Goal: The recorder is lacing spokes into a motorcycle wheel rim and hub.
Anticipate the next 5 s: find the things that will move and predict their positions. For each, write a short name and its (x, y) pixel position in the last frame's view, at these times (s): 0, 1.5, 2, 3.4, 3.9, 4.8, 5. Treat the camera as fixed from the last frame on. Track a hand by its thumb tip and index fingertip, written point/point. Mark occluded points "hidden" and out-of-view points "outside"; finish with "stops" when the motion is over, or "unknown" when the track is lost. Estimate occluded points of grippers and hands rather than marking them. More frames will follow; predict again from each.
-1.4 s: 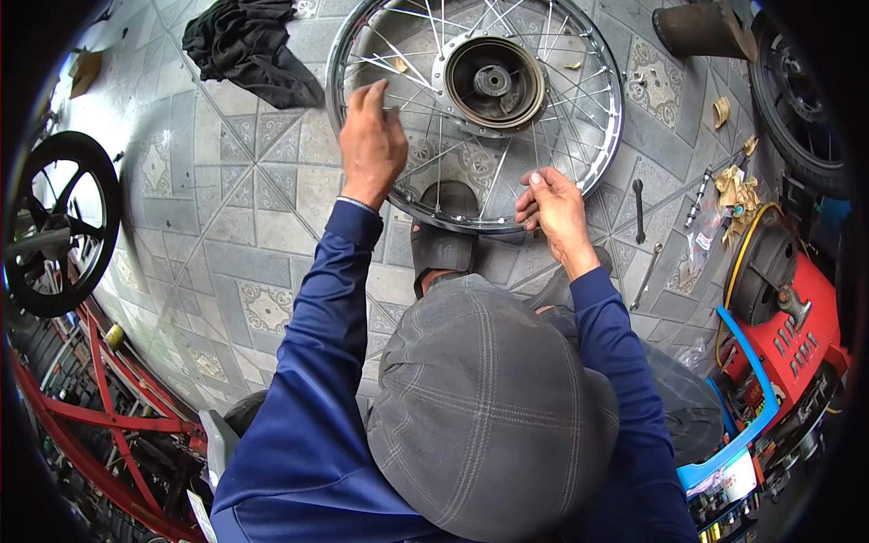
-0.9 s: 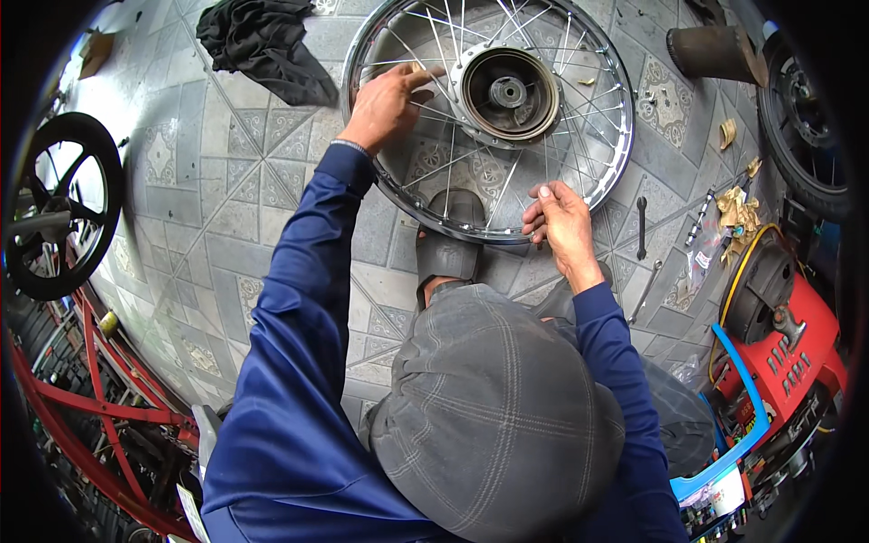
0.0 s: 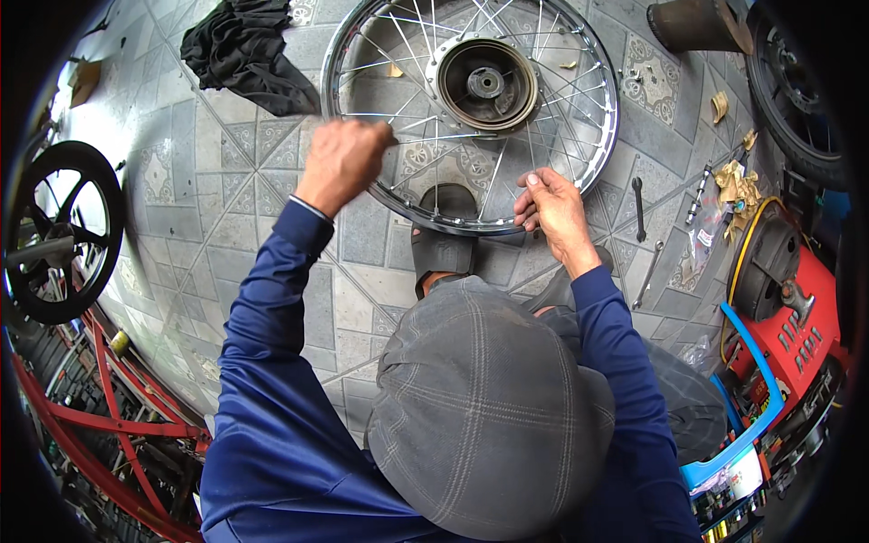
thin steel spoke: hidden hidden hidden (520, 135) (521, 163) (514, 181) (517, 184)
left hand: (392, 139)/(383, 146) (450, 161)/(440, 148) (424, 138)/(412, 130) (474, 143)/(468, 128) (494, 138)/(497, 147) (507, 138)/(505, 142) (514, 141)/(514, 145)
right hand: (531, 176)/(519, 186) (518, 171)/(508, 182) (512, 157)/(508, 167) (502, 146)/(500, 145) (537, 138)/(528, 144) (526, 154)/(533, 123) (525, 153)/(531, 131)

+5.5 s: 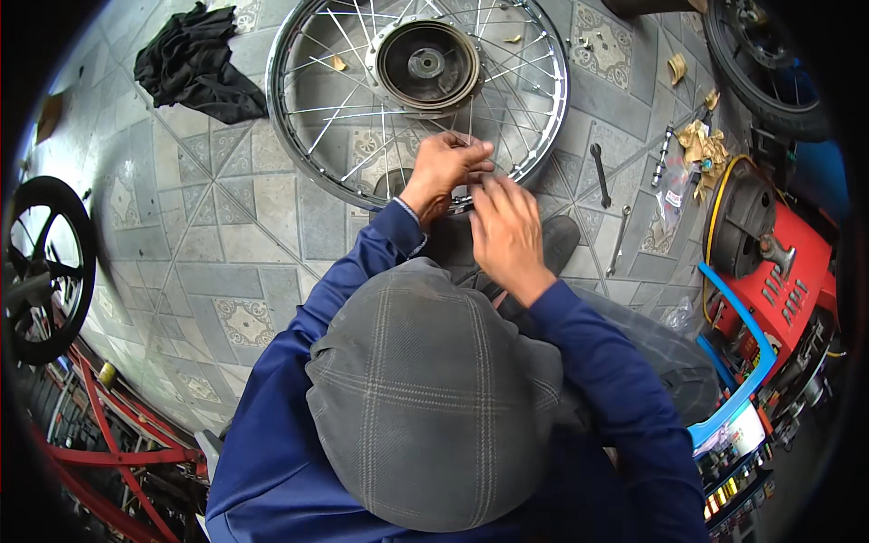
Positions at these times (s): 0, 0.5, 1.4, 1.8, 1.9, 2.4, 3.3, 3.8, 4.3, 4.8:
left hand: (484, 145)/(479, 147) (488, 155)/(482, 151) (481, 158)/(475, 154) (489, 165)/(484, 160) (479, 159)/(473, 153) (481, 150)/(476, 147) (486, 154)/(479, 149) (490, 155)/(483, 151) (460, 160)/(445, 136) (479, 175)/(484, 173)
right hand: (481, 211)/(483, 185) (578, 187)/(582, 180) (591, 49)/(594, 45) (605, 95)/(606, 94) (573, 127)/(573, 126) (503, 179)/(501, 175) (505, 185)/(509, 177) (510, 184)/(509, 175) (507, 184)/(505, 188) (531, 163)/(508, 182)

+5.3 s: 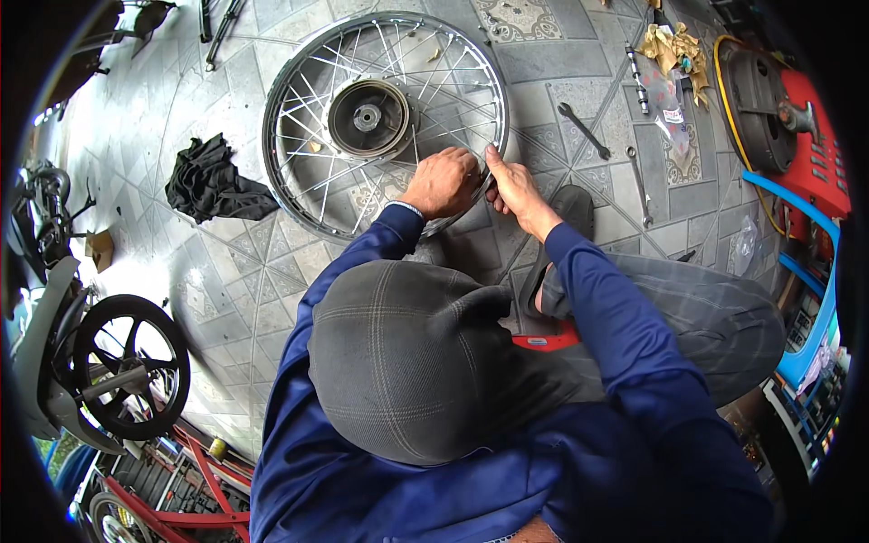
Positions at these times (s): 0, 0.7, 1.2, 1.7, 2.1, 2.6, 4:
right hand: (492, 145)/(489, 187) (476, 150)/(487, 190) (495, 148)/(484, 185) (568, 174)/(584, 159) (745, 199)/(734, 155) (780, 192)/(766, 143) (739, 168)/(723, 106)

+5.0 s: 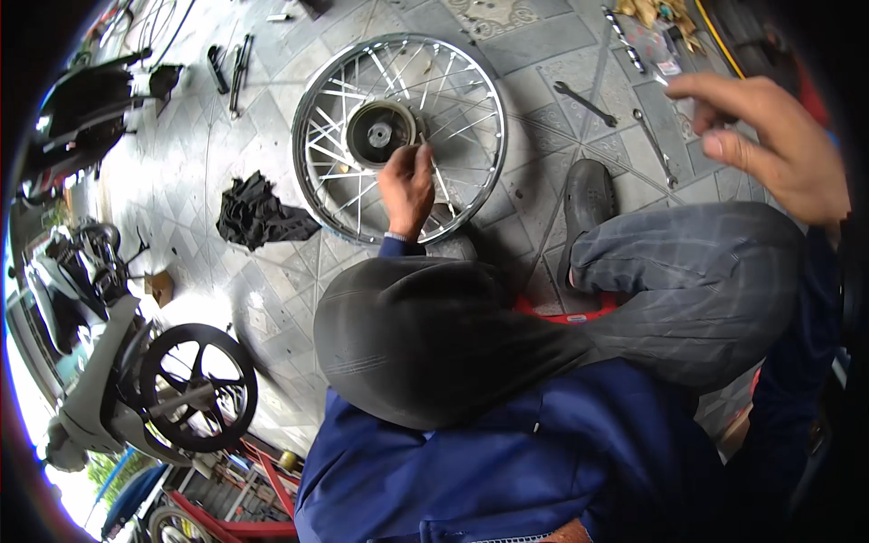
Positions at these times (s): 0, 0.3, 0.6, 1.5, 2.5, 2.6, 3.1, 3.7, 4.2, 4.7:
thin steel spoke: (437, 174) (438, 161) (442, 156) (456, 160) (448, 155) stops
left hand: (433, 150)/(429, 154) (455, 182)/(441, 190) (462, 181)/(456, 186) (482, 181)/(475, 182) stops
right hand: (738, 153)/(713, 107) (618, 166)/(595, 129) (516, 193)/(531, 184) (500, 35)/(495, 26) (502, 199)/(497, 195) (502, 200)/(497, 195) (500, 200)/(500, 195) (499, 200)/(501, 191) (504, 207)/(505, 200) (506, 223)/(504, 212)

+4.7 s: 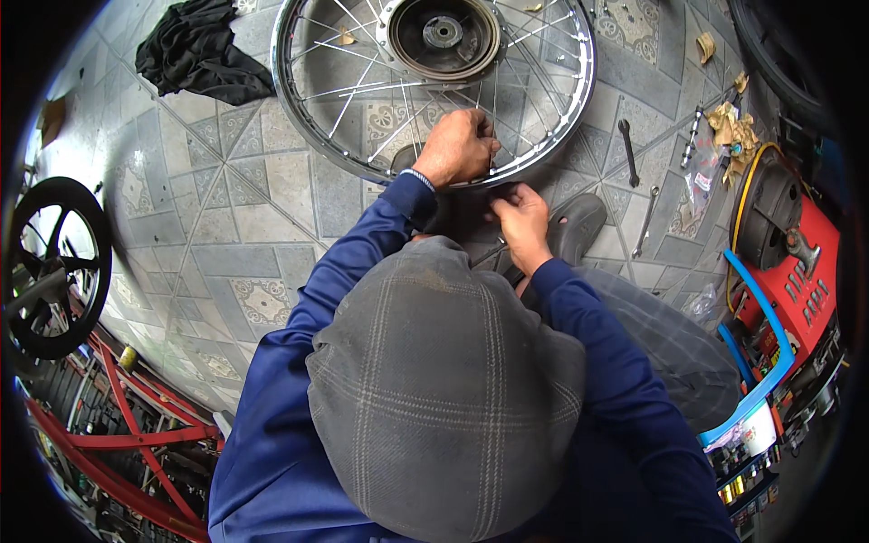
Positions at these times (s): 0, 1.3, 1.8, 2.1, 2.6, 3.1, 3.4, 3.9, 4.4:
thin steel spoke: (478, 95) (478, 94) (477, 94) (478, 96) (480, 97) (473, 112) stops
left hand: (494, 146)/(483, 140) (490, 141)/(482, 138) (492, 143)/(483, 139) (493, 145)/(484, 141) (494, 151)/(482, 146) (495, 162)/(473, 162) stops
right hand: (489, 202)/(492, 190) (493, 185)/(492, 179) (497, 179)/(501, 171) (496, 179)/(500, 170) (507, 175)/(506, 166) (515, 149)/(503, 164) stops

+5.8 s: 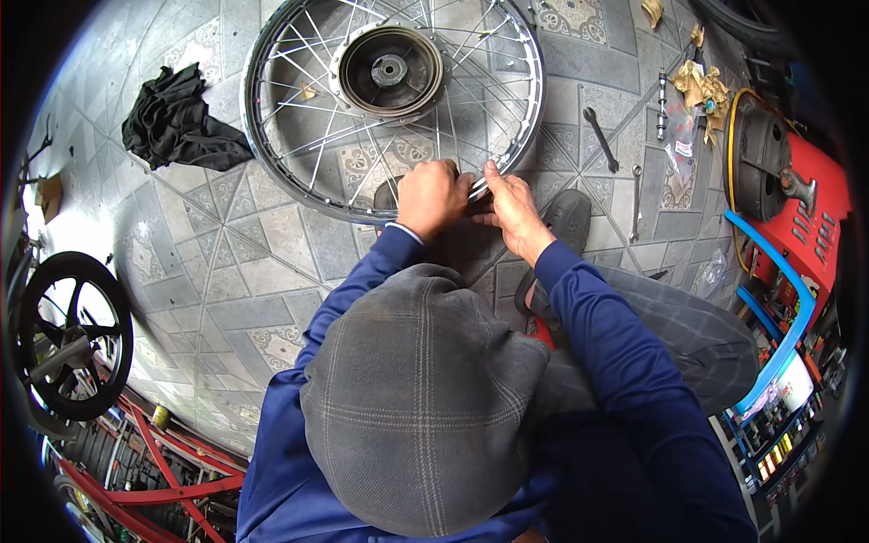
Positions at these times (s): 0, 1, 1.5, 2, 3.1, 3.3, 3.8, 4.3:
left hand: (473, 176)/(450, 182) (411, 131)/(401, 120) (389, 141)/(381, 127) (419, 134)/(415, 138) (471, 141)/(478, 147) (468, 139)/(474, 145) (466, 138)/(469, 142) (473, 137)/(475, 142)
right hand: (487, 164)/(480, 186) (458, 121)/(484, 109) (450, 140)/(458, 142) (469, 136)/(474, 141) (549, 29)/(547, 17) (536, 25)/(528, 15) (544, 146)/(543, 144) (514, 167)/(513, 161)

